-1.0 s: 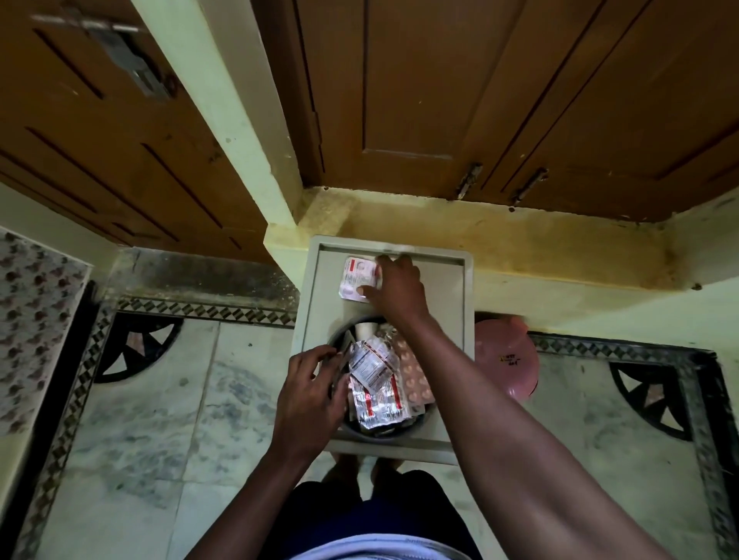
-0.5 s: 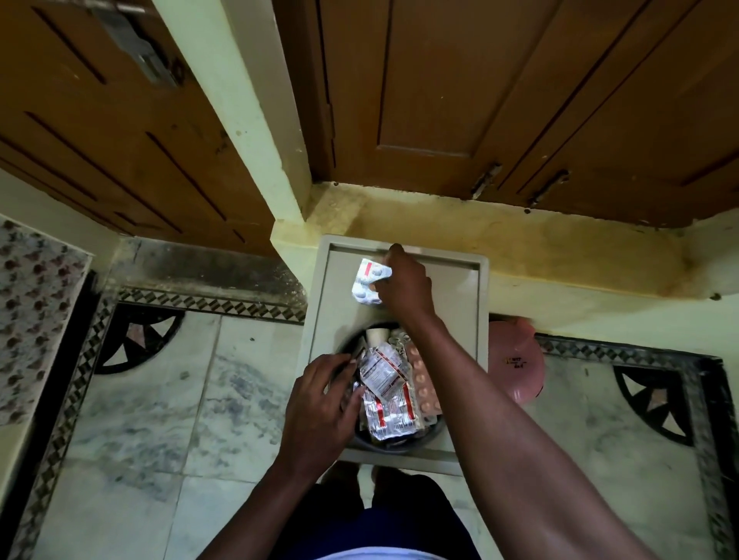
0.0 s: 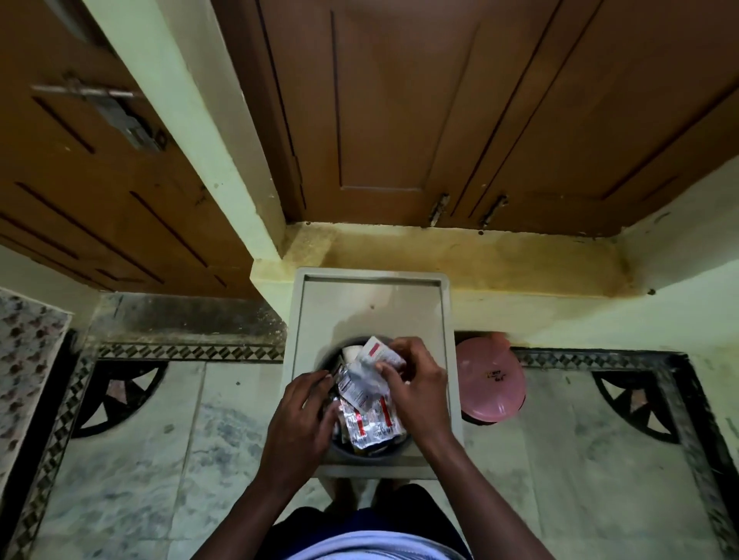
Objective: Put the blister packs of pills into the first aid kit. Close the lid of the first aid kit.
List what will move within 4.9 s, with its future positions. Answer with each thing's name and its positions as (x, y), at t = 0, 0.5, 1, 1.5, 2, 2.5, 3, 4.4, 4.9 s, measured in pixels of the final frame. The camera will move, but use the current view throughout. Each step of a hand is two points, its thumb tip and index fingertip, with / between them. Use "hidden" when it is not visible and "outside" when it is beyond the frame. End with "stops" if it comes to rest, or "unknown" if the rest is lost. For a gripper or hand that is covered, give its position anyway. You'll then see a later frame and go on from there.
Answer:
small silver blister pack with red stripe: (374, 361) (364, 392) (360, 391) (357, 384) (323, 378) (338, 378) (358, 379) hidden hidden
round grey first aid container: (367, 398) (367, 398) (370, 400) (367, 393) (336, 387) (349, 387) (366, 389) hidden hidden
round dark lid with green FIRST AID label: hidden hidden hidden hidden (388, 397) (429, 386) (432, 343) (369, 391) (370, 390)
left hand: (332, 403)/(330, 380) (354, 410)/(348, 375) (350, 414)/(338, 376) (308, 395)/(318, 399) (274, 390)/(282, 380) (290, 388)/(295, 375) (314, 379)/(307, 364) (321, 349)/(317, 338) (325, 350)/(329, 340)
right hand: (380, 365)/(389, 353) (404, 375)/(407, 370) (414, 396)/(424, 377) (427, 392)/(423, 371) (414, 404)/(423, 401) (476, 369)/(476, 374) (460, 383)/(459, 352) (414, 388)/(415, 386) (419, 395)/(418, 392)

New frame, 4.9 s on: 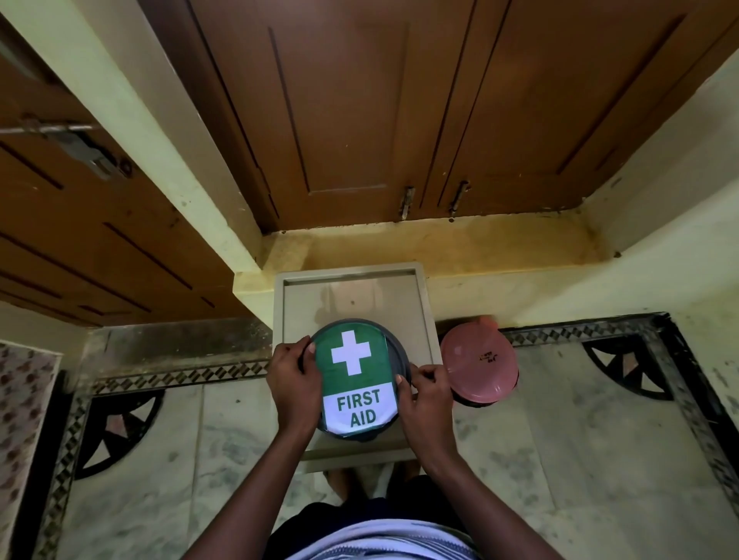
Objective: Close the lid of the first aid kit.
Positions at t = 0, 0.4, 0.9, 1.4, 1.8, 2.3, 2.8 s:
round dark lid with green FIRST AID label: (356, 379) (356, 376) (355, 377) (354, 376) (354, 378) (354, 377) (358, 344)
left hand: (308, 347)/(311, 337) (309, 342)/(311, 336) (307, 325)/(312, 345) (310, 327)/(313, 343) (307, 349)/(307, 358) (327, 410)/(308, 396) (331, 370)/(317, 358)
right hand: (403, 377)/(402, 375) (405, 369)/(405, 370) (389, 316)/(394, 339) (384, 315)/(394, 344) (387, 346)/(399, 357) (389, 405)/(405, 367) (392, 369)/(409, 338)

